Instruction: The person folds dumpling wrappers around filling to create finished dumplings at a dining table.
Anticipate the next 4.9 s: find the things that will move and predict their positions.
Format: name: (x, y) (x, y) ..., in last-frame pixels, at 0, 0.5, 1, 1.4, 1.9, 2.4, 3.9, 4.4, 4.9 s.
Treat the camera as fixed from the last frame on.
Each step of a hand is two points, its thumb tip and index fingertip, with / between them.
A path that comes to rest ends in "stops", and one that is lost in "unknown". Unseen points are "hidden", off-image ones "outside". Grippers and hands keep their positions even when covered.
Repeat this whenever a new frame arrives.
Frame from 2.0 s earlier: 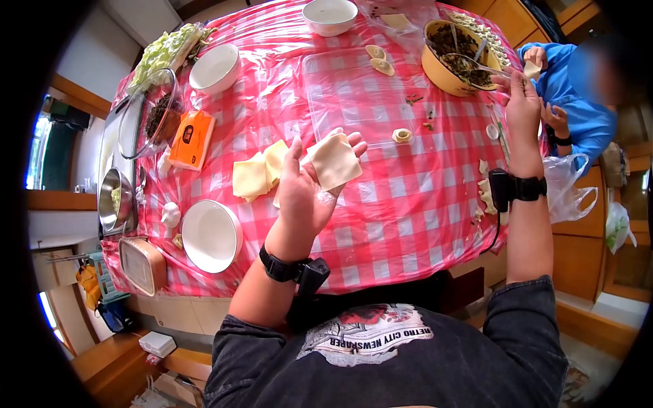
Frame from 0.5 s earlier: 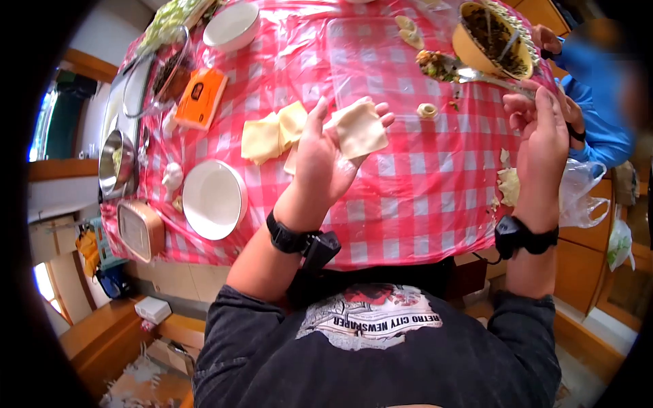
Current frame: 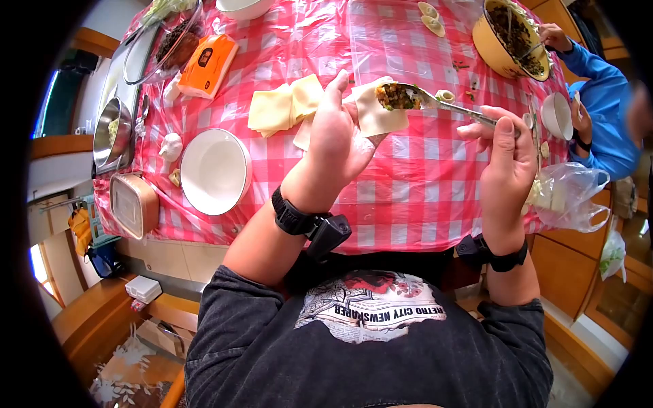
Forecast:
square dumpling wrapper: (380, 108) (377, 105) (377, 105) (377, 106) (377, 102) (371, 106) (377, 93) (374, 96) (372, 96)
long metal spoon: (441, 104) (428, 118) (435, 115) (427, 120) (421, 117) (478, 75) hidden hidden hidden
left hand: (341, 73)/(394, 79) (339, 73)/(389, 74) (339, 73)/(391, 75) (338, 70)/(393, 73) (336, 69)/(391, 72) (336, 69)/(390, 74) (320, 61)/(380, 61) (311, 64)/(361, 65) (315, 70)/(362, 69)
right hand: (509, 115)/(486, 105) (467, 151)/(459, 138) (478, 152)/(470, 138) (473, 154)/(465, 138) (463, 153)/(456, 143) (542, 150)/(529, 124) (464, 120)/(466, 102) (230, 219)/(232, 200) (235, 212)/(247, 196)

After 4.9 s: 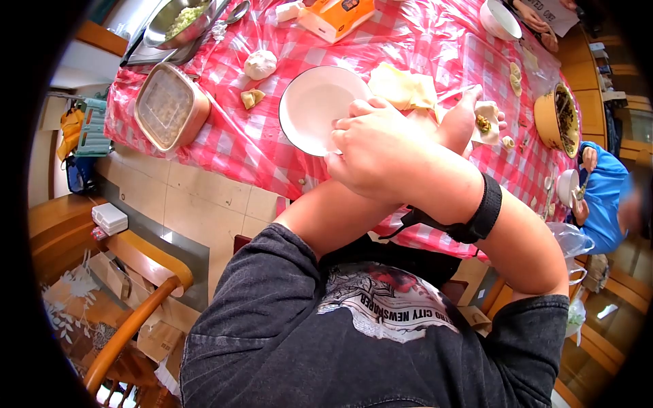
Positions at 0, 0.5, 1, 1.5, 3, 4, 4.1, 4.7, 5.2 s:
left hand: (455, 80)/(484, 100) (487, 78)/(513, 103) (475, 88)/(505, 108) (479, 92)/(509, 113) (477, 85)/(508, 108) stops
right hand: (342, 161)/(356, 152) (368, 143)/(351, 121) (556, 155)/(541, 138) (512, 162)/(512, 148) (485, 175)/(490, 154) (482, 173)/(490, 153) (481, 174)/(489, 153) (484, 166)/(490, 146) (481, 173)/(485, 150)

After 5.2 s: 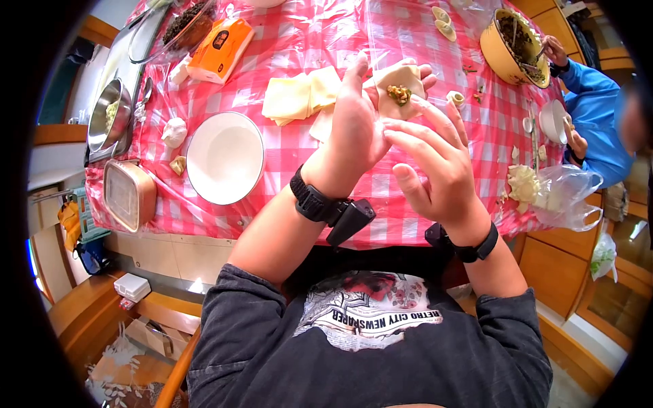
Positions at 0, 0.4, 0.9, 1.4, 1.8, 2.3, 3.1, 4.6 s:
square dumpling wrapper: (399, 91) (400, 92) (402, 93) (405, 96) (414, 101) stops
left hand: (356, 56)/(419, 61) (357, 55)/(420, 64) (362, 57)/(426, 67) (359, 56)/(420, 64) (361, 55)/(435, 68) (367, 54)/(433, 76) (374, 62)/(435, 73) (364, 52)/(437, 68)
right hand: (393, 160)/(394, 129) (398, 157)/(397, 129) (394, 162)/(395, 131) (439, 130)/(447, 110) (433, 122)/(444, 101) (433, 126)/(443, 114) (433, 114)/(443, 109) (435, 121)/(445, 98)

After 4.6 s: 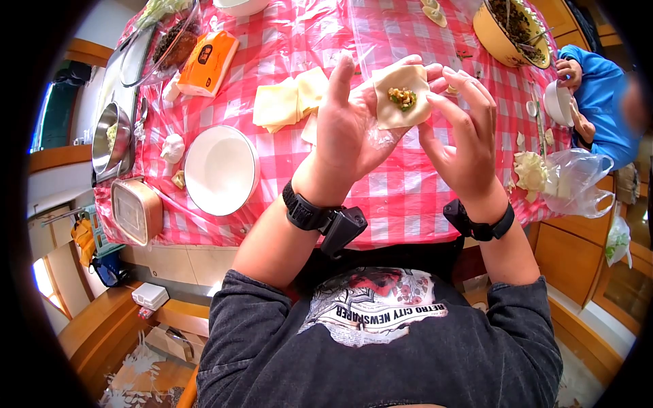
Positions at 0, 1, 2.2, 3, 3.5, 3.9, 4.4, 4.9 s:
right hand: (425, 115)/(431, 89) (417, 121)/(421, 109) (424, 108)/(432, 98) (435, 121)/(453, 93) (418, 134)/(425, 114) (418, 125)/(415, 116) (417, 120)/(408, 118) (417, 115)/(409, 117)

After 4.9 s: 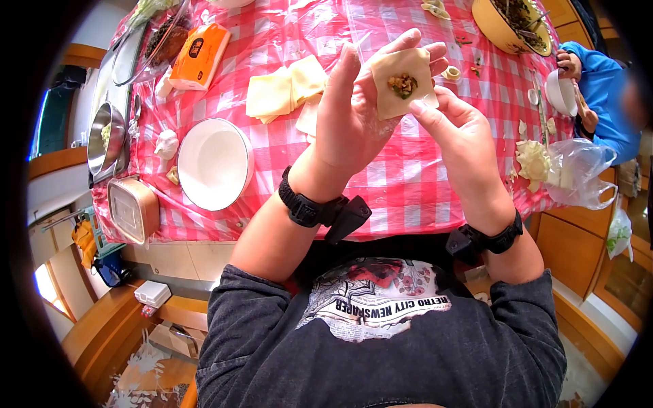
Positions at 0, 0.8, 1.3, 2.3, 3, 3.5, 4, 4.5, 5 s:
square dumpling wrapper: (403, 84) (404, 90) (402, 90) (403, 89) (403, 87) (403, 89) (402, 89) (400, 99) (404, 103)
left hand: (328, 40)/(418, 31) (320, 32)/(409, 32) (326, 32)/(408, 37) (329, 34)/(396, 28) (328, 38)/(406, 35) (328, 38)/(401, 41) (329, 39)/(398, 42) (328, 38)/(398, 39) (337, 38)/(403, 42)
right hand: (415, 100)/(407, 103) (417, 116)/(412, 114) (452, 81)/(456, 68) (420, 65)/(421, 65) (425, 51)/(421, 48) (425, 61)/(424, 59) (424, 62)/(422, 58) (432, 102)/(433, 92) (440, 104)/(440, 95)

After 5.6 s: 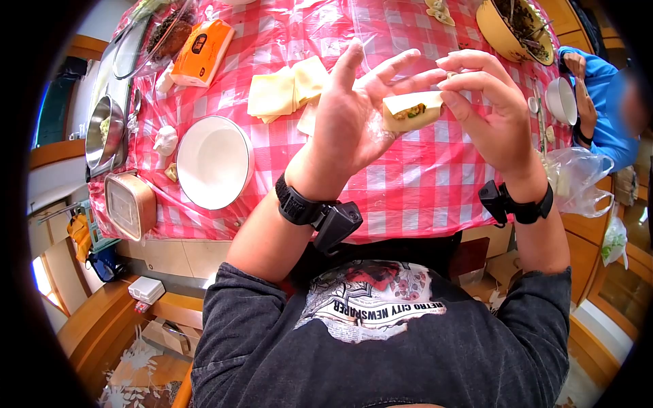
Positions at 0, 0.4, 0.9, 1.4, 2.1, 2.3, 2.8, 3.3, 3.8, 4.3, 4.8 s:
square dumpling wrapper: (412, 111) (412, 105) (408, 111) (406, 110) (402, 107) (405, 106) (405, 104) (403, 103) (401, 102) (395, 100) (396, 99)
left hand: (347, 41)/(417, 51) (354, 41)/(425, 56) (350, 41)/(420, 55) (345, 39)/(416, 50) (336, 34)/(409, 44) (327, 31)/(414, 38) (325, 32)/(416, 37) unknown
right hand: (446, 94)/(445, 85) (443, 90)/(443, 80) (448, 120)/(442, 108) (445, 129)/(437, 120) (440, 119)/(457, 109) (426, 114)/(421, 111) (424, 108)/(422, 111) (429, 108)/(422, 109) (384, 151)/(401, 94) (372, 165)/(384, 108) (372, 165)/(381, 114)

